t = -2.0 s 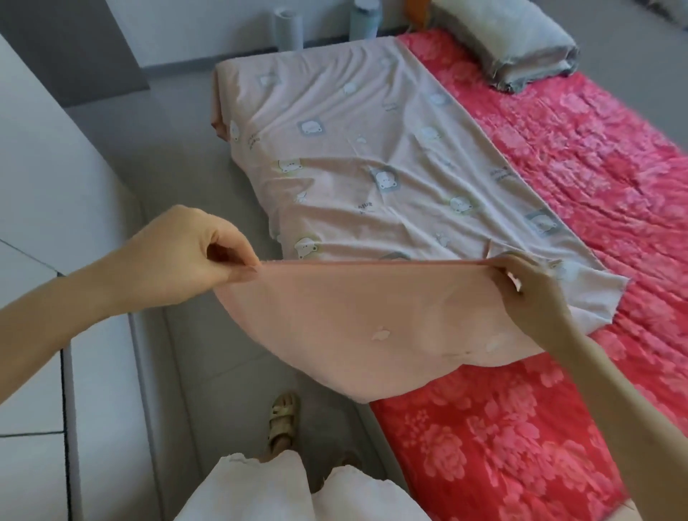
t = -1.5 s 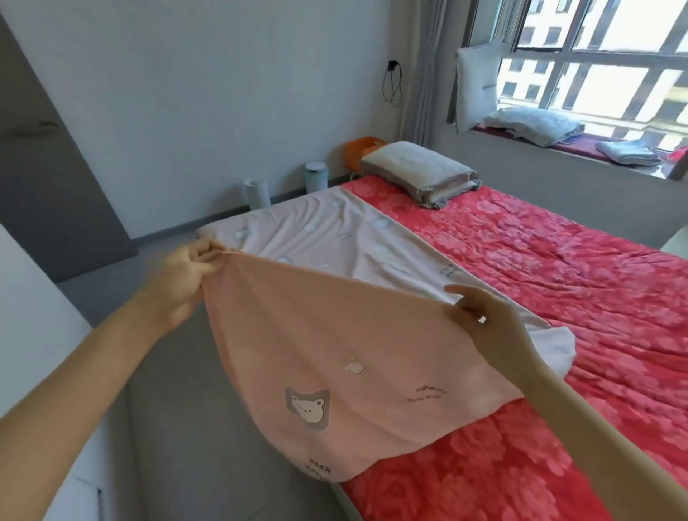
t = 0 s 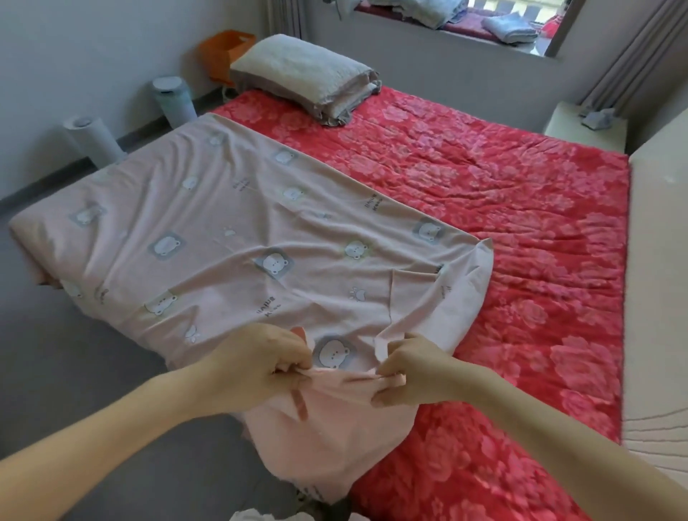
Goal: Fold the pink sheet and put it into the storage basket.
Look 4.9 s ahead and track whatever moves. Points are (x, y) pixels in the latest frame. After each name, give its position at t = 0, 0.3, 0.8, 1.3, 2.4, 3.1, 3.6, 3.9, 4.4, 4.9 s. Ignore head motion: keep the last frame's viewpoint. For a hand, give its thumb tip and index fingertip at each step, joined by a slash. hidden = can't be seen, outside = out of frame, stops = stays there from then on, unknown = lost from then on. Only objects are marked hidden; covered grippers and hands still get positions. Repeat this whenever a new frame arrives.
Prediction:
pink bear-print sheet: (274, 279) (281, 279) (285, 279) (285, 299) (291, 294) (298, 289) (289, 304) (287, 317) (224, 277) (136, 259)
left hand: (306, 381)/(292, 370) (289, 358)/(280, 351) (298, 378)/(299, 381) (275, 391)/(277, 395) (242, 381)/(237, 387) (245, 374)/(242, 377) unknown
right hand: (373, 396)/(399, 386) (457, 324)/(466, 322) (502, 457)/(488, 439) (487, 438)/(483, 426) (488, 386)/(489, 389) (489, 333)/(496, 337) (529, 250)/(518, 250) (522, 213)/(514, 217) (369, 80)/(373, 88) (156, 92)/(160, 100)

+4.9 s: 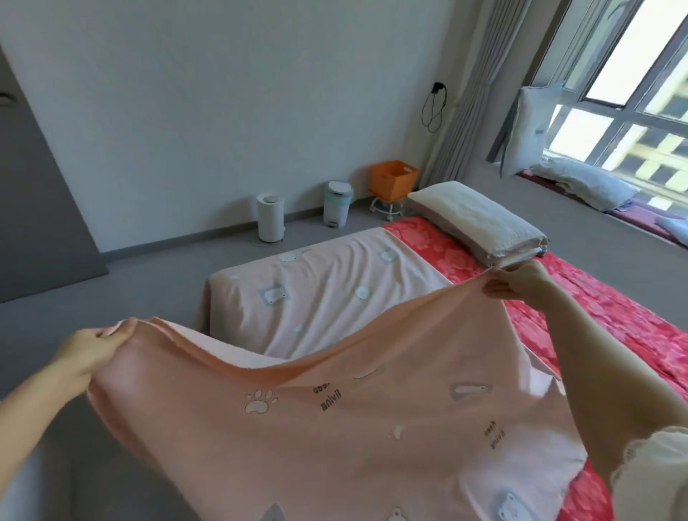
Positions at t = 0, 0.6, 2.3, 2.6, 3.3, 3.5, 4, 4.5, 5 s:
pink bear-print sheet: (355, 397) (290, 267) (282, 291) (243, 246) (359, 350) (359, 350) (359, 350) (356, 351) (365, 360)
left hand: (139, 318)/(128, 333) (150, 244)/(145, 260) unknown
right hand: (488, 274)/(488, 282) (373, 192)/(373, 193) (314, 205)/(315, 209) (276, 220)/(286, 220) (284, 223)/(289, 226) (296, 218)/(301, 221) (332, 222)/(339, 221) (354, 236)/(351, 235) (346, 242)/(345, 243)

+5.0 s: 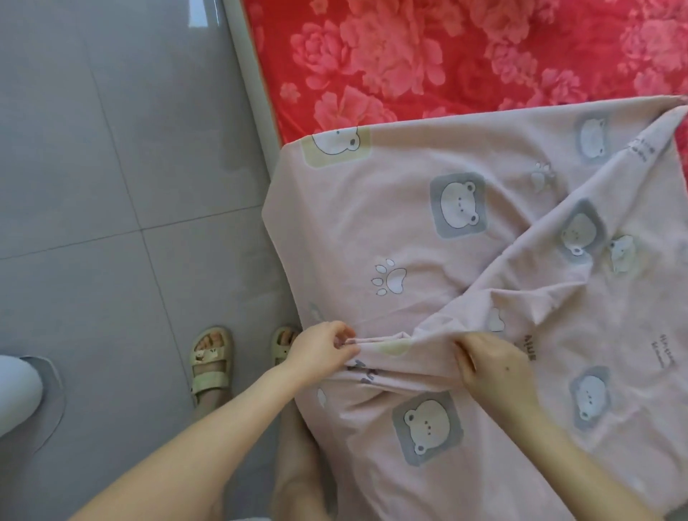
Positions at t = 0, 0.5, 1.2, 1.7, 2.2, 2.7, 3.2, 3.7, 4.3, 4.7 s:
pink bear-print sheet: (500, 306) (484, 300) (495, 299) (491, 307) (466, 300) (448, 295) (417, 305) (418, 289) (427, 290) (416, 286)
left hand: (357, 342)/(353, 331) (382, 403)/(367, 402) (490, 399)/(511, 396) (435, 304)/(410, 311) (318, 235)/(319, 251) (280, 268)/(286, 233) (159, 264)/(119, 272) (84, 278)/(73, 287) (48, 280)/(42, 284) (44, 216)/(50, 221)
right hand: (461, 349)/(459, 351) (468, 332)/(480, 343) (539, 380)/(534, 391) (550, 301)/(545, 298) (378, 243)/(375, 223) (340, 236)/(344, 243) (281, 241)/(285, 223) (179, 220)/(189, 231) (207, 237)/(214, 245) (268, 169)/(284, 184)

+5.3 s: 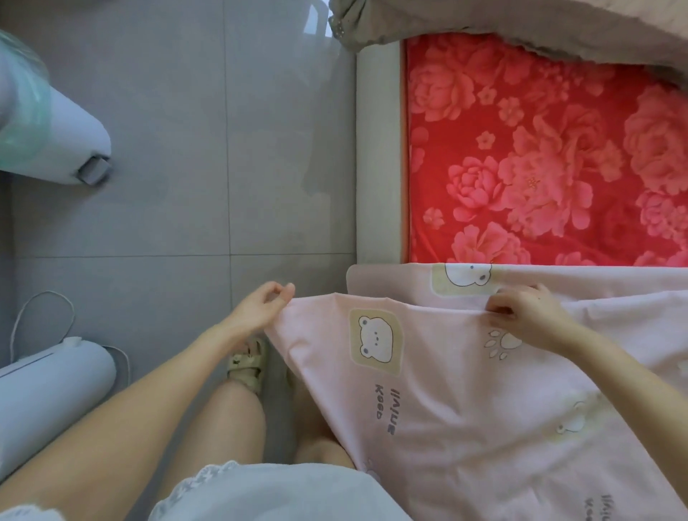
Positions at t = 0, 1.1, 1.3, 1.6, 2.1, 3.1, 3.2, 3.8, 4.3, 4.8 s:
pink bear-print sheet: (505, 392) (483, 366) (501, 364) (499, 366) (502, 399) hidden hidden hidden hidden hidden
left hand: (292, 286)/(289, 302) (327, 257)/(333, 249) (380, 280)/(387, 269) (377, 286)/(367, 285) (286, 318)/(275, 324) outside unknown
right hand: (482, 316)/(494, 323) (488, 265)/(491, 277) (484, 268)/(489, 277) (503, 272)/(501, 285) (493, 277)/(492, 266) unknown

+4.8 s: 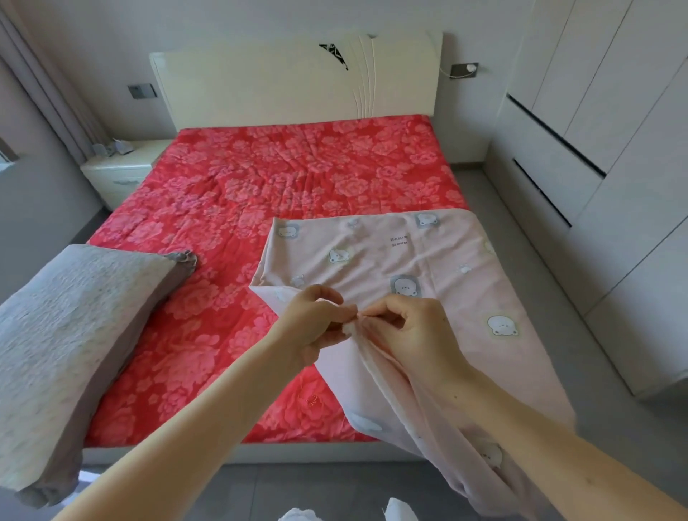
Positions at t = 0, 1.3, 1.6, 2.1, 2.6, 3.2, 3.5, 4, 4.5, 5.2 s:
pink bear-print sheet: (414, 328) (456, 314) (460, 297) (432, 303) (421, 279) (487, 246) (477, 243) (425, 238) (376, 265) (383, 37)
left hand: (357, 312)/(345, 300) (449, 179)/(452, 172) (477, 139)/(483, 129) (307, 182)/(312, 174) (454, 279)/(442, 270) (528, 166)/(500, 182) (515, 130)/(484, 158) (347, 123)/(342, 151) (253, 224)/(254, 245) outside
right hand: (361, 319)/(356, 318) (470, 292)/(475, 292) (481, 318)/(493, 305) (442, 290)/(455, 316) (428, 275)/(434, 280) (503, 223)/(507, 228) (554, 292)/(556, 272) (626, 293)/(617, 282) (511, 287)/(536, 284) outside

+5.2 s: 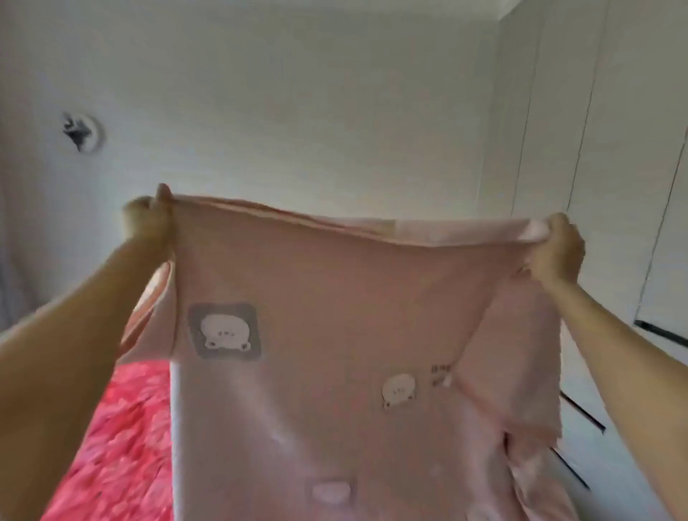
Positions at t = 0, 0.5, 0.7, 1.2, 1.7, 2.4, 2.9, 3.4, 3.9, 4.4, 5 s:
pink bear-print sheet: (355, 365) (280, 368) outside outside outside outside outside outside outside outside (499, 482)
left hand: (169, 189)/(174, 220) (12, 236)/(24, 271) outside unknown
right hand: (546, 248)/(538, 239) (618, 327)/(617, 321) outside outside outside outside outside outside outside outside (539, 425)/(541, 440)

